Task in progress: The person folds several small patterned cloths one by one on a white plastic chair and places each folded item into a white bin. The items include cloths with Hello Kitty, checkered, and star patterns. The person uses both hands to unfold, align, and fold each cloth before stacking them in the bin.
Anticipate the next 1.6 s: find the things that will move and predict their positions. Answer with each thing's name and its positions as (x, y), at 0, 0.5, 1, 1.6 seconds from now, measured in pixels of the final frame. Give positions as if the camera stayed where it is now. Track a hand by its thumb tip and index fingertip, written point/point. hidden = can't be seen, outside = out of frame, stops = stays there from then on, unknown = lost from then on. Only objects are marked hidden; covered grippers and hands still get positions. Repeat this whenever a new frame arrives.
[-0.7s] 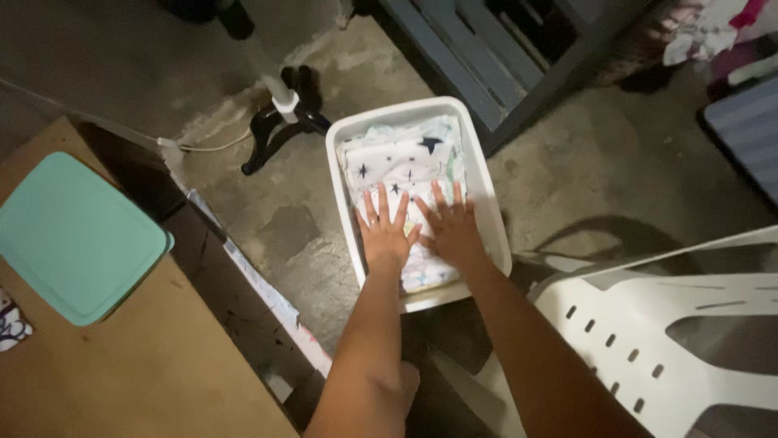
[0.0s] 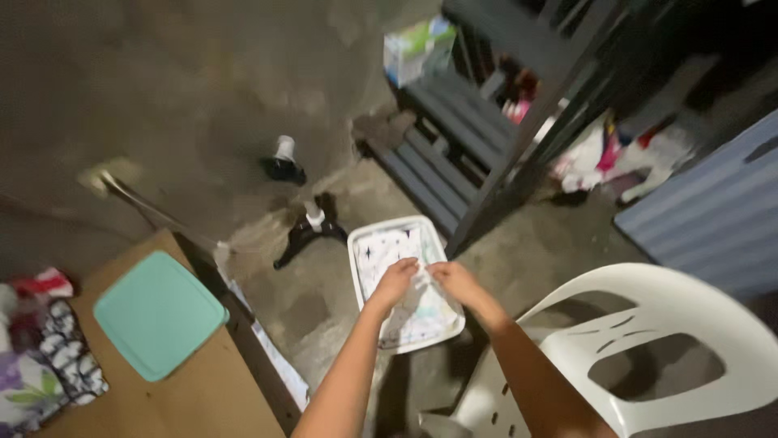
left hand: (416, 267)/(416, 259) (361, 235)/(398, 206) (361, 240)/(402, 207) (372, 237)/(415, 204)
right hand: (432, 272)/(427, 271) (539, 225)/(479, 209) (574, 245)/(512, 221) (589, 246)/(526, 218)

